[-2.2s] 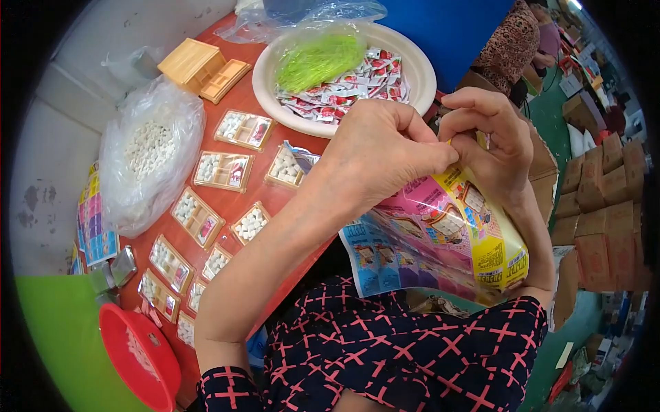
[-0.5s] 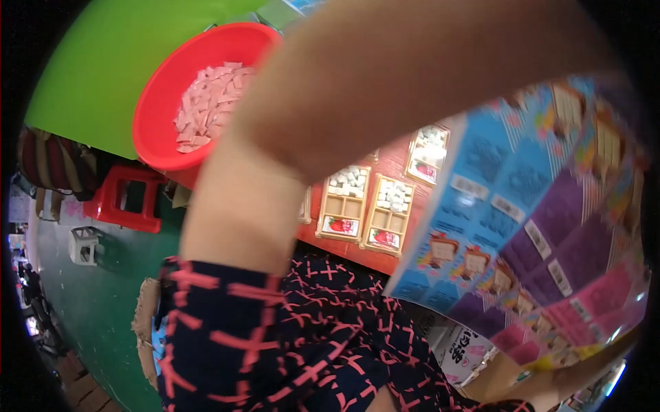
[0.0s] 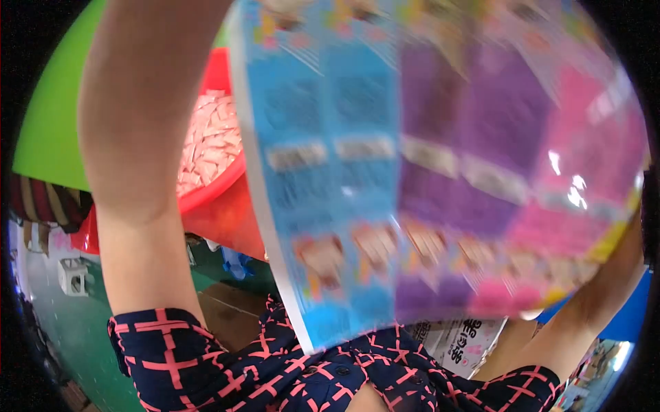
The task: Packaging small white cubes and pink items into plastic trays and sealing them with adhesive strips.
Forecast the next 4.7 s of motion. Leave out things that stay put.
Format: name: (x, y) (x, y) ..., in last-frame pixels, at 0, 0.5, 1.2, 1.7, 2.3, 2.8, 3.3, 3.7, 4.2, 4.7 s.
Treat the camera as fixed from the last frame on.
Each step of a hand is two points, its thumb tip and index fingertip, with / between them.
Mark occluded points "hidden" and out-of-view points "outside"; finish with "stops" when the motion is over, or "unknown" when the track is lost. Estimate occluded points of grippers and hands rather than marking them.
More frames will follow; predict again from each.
multicolored sticker sheet: hidden (182, 34) (364, 130) stops
yellow label strip: hidden (586, 219) (469, 341) (468, 346) (464, 343) (474, 324) (461, 300) (459, 276) stops
plastic tray of white cubes: (476, 257) (476, 257) (476, 257) (476, 257) (461, 268) stops

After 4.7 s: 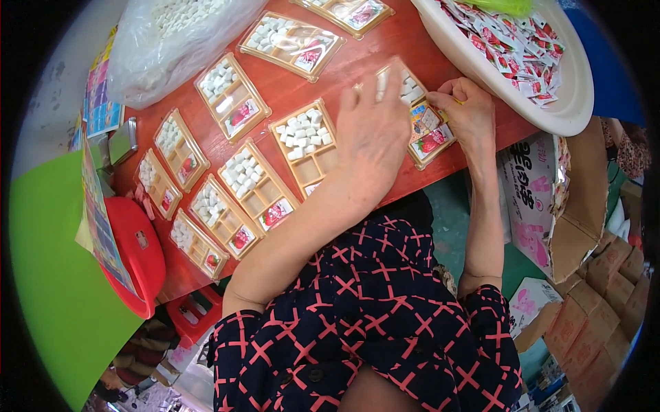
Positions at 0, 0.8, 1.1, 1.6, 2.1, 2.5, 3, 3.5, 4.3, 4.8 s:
yellow label strip: (423, 121) (423, 232) (474, 251) (451, 196) (417, 163) (413, 135) (413, 138) (435, 189) (414, 115) (379, 142)
plastic tray of white cubes: (415, 115) (420, 110) (422, 121) (423, 136) (418, 134) (418, 134) (418, 134) (448, 181) (401, 107) (261, 147)
left hand: (393, 121)/(397, 96) (396, 109)/(419, 86) (400, 105)/(430, 99) (420, 122)/(433, 100) (389, 163)/(377, 137) (382, 130)/(370, 102) (378, 133)/(371, 102) (410, 179)/(413, 138) (371, 110)/(354, 82) (318, 149)/(312, 130)
right hand: (429, 94)/(446, 102) (446, 239)/(490, 243) (510, 236)/(526, 231) (490, 192)/(509, 204) (449, 158)/(480, 170) (439, 126)/(473, 141) (436, 130)/(465, 138) (448, 181)/(462, 194) (434, 114)/(456, 124) (410, 136)/(420, 118)

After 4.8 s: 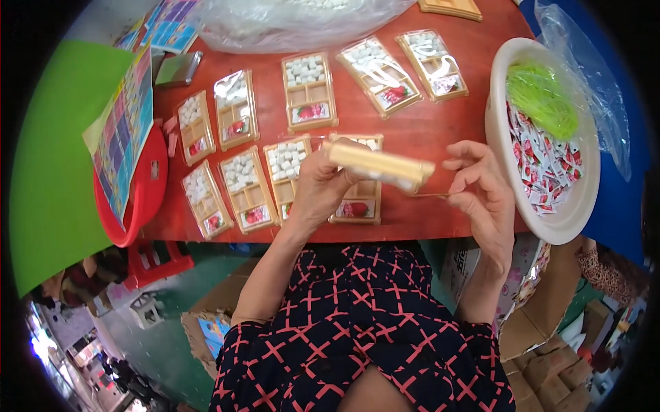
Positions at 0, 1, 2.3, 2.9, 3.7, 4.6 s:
multicolored sticker sheet: (122, 134) (122, 134) (122, 134) (122, 134) (122, 134) (125, 119)
yellow label strip: (423, 194) (374, 199) (348, 173) (384, 149) hidden hidden
blue label strip: hidden hidden hidden hidden (154, 137) (98, 148)
blue label strip: hidden hidden hidden hidden (144, 127) (98, 131)
plastic tray of white cubes: (378, 167) (294, 211) (327, 152) (370, 141) (472, 10) (493, 6)
left hand: (374, 176)/(375, 158) (328, 199)/(332, 189) (331, 168)/(323, 145) (371, 142)/(375, 123) (289, 162)/(299, 142) (83, 170)/(89, 162)
right hand: (446, 199)/(460, 191) (375, 174)/(364, 166) (376, 179)/(380, 155) (398, 166)/(394, 154) (459, 31)/(461, 34) (188, 83)/(195, 63)

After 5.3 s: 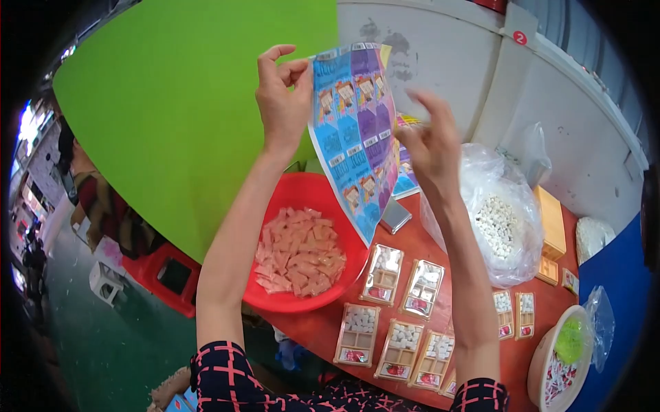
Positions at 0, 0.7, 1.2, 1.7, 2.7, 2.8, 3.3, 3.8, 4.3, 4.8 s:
multicolored sticker sheet: (356, 134) (400, 163) (392, 194) (381, 206) (397, 208) (396, 206) (401, 209) (402, 207) (332, 193) (384, 241)
blue label strip: (326, 105) (324, 140) (362, 160) (357, 183) (371, 186) (369, 189) (378, 189) (366, 182) (537, 259) (492, 410)
blue label strip: (345, 98) (366, 135) (381, 167) (376, 179) hidden hidden hidden hidden (268, 130) hidden
left hand: (309, 68)/(289, 52) (289, 86)/(292, 82) (343, 104)/(348, 100) (339, 138)/(341, 136) (358, 139)/(360, 142) (360, 147)/(361, 147) (365, 140)/(368, 141) (344, 123)/(346, 130) (239, 109)/(232, 99) (298, 172)/(296, 154)
right hand: (403, 128)/(413, 94) (322, 91)/(322, 88) (373, 113)/(380, 99) (364, 130)/(372, 113) (376, 141)/(386, 109) (374, 143)/(385, 107) (380, 139)/(392, 116) (376, 137)/(376, 135) (572, 285)/(575, 266) (532, 411)/outside

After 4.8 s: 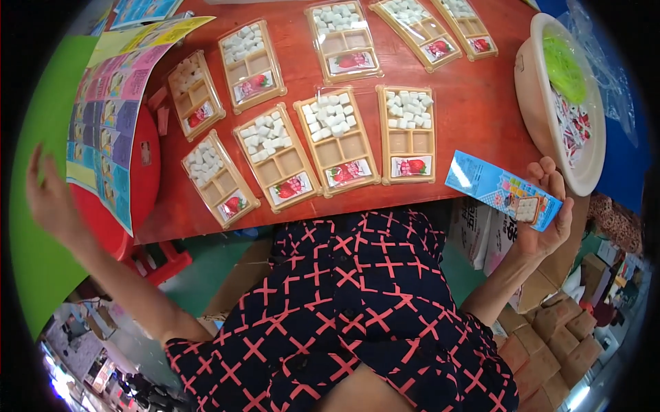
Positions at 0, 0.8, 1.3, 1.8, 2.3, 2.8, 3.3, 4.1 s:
blue label strip: (503, 191) (481, 195) (457, 198) (438, 154) (436, 163) (437, 182) (437, 171) (405, 191)
plastic tray of white cubes: (407, 134) (437, 137) (442, 141) (442, 141) (442, 141) (449, 175) (455, 158) (429, 218)
left hand: (48, 155)/(41, 145) (433, 163)/(443, 125) (411, 160)/(420, 145) (409, 144)/(394, 113) (406, 150)/(402, 117) (415, 163)/(415, 145) (432, 170)/(424, 164) (395, 185)/(403, 175)
right hand: (570, 201)/(554, 196) (546, 210)/(530, 206) (527, 204)/(511, 201) (465, 152)/(482, 163) (454, 159)/(478, 177) (449, 185)/(455, 209) (459, 170)/(473, 197) (425, 193)/(418, 166)

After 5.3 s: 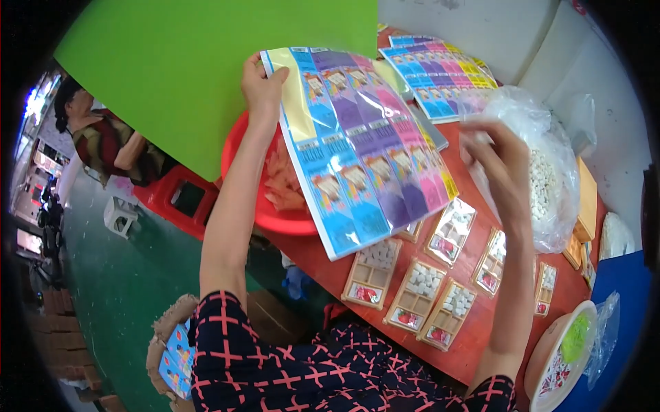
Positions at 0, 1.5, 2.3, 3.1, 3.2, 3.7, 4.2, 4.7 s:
multicolored sticker sheet: (356, 144) (399, 145) (291, 116) (371, 139) stops
blue label strip: (317, 93) (389, 104) (520, 317) (494, 357) (490, 362) (490, 370) (491, 363) (466, 379)
plastic tray of white cubes: (448, 314) (448, 314) (448, 314) (456, 319) (463, 329) (464, 333) (464, 332) (478, 336)
left hand: (285, 68)/(268, 57) (357, 28)/(369, 34) (233, 47)/(220, 47) (439, 331)/(460, 306) (446, 336)/(468, 313) (456, 338)/(469, 318) (458, 339)/(479, 318) (464, 360)/(477, 326)
right hand: (471, 144)/(462, 130) (397, 48)/(375, 32) (567, 327)/(564, 310) (527, 382)/(525, 371) (524, 387)/(523, 374) (520, 396)/(518, 383) (516, 389)/(514, 380) (501, 392)/(495, 386)

